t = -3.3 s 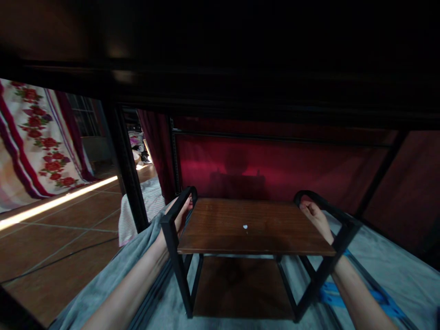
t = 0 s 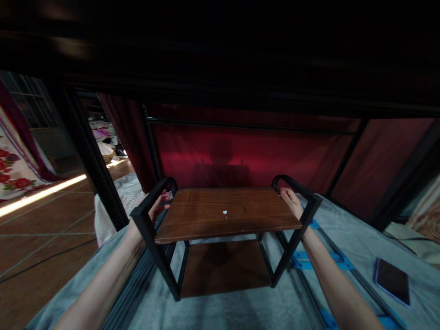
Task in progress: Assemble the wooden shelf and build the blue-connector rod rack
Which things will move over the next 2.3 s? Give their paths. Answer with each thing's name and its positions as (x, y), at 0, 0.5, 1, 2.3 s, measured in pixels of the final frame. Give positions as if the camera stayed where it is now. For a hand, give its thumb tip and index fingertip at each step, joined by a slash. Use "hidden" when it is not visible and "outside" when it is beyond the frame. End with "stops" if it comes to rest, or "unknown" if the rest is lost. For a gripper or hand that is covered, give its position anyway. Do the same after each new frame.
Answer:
left hand: (166, 194)/(166, 193) (131, 229)/(144, 223) unknown
right hand: (281, 190)/(278, 193) (295, 204)/(289, 203) (302, 224)/(292, 221) (309, 226)/(305, 223)

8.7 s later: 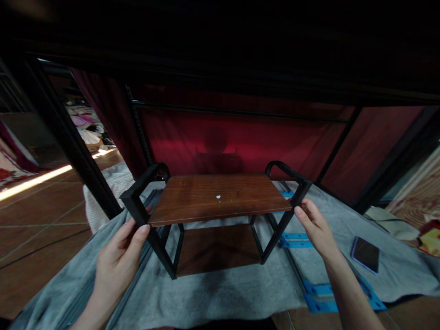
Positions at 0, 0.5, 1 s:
left hand: (148, 228)/(149, 211) (148, 226)/(150, 215) (143, 225)/(140, 221)

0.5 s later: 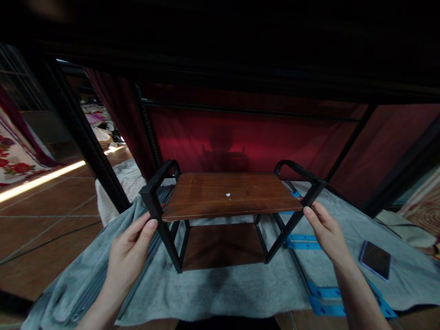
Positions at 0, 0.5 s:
left hand: (158, 221)/(159, 210) (153, 219)/(150, 216)

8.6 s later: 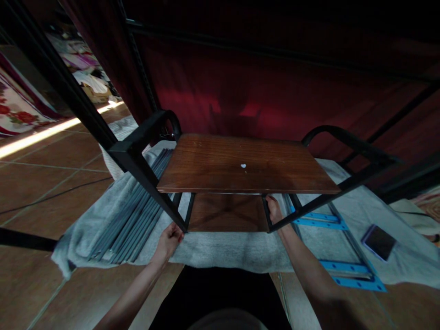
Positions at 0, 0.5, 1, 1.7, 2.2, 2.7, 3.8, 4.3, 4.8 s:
two-tier wooden shelf with black metal frame: (238, 181) (237, 179) (231, 178) (225, 177) (230, 179) (236, 181) (220, 179) stops

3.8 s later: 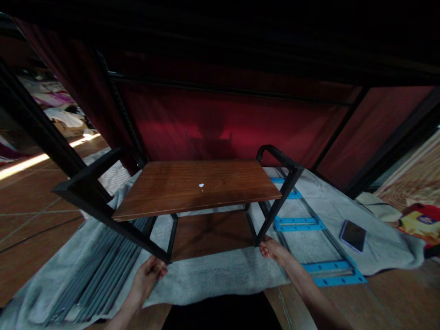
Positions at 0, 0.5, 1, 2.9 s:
two-tier wooden shelf with black metal frame: (203, 200) (202, 200) (202, 199) (224, 196)

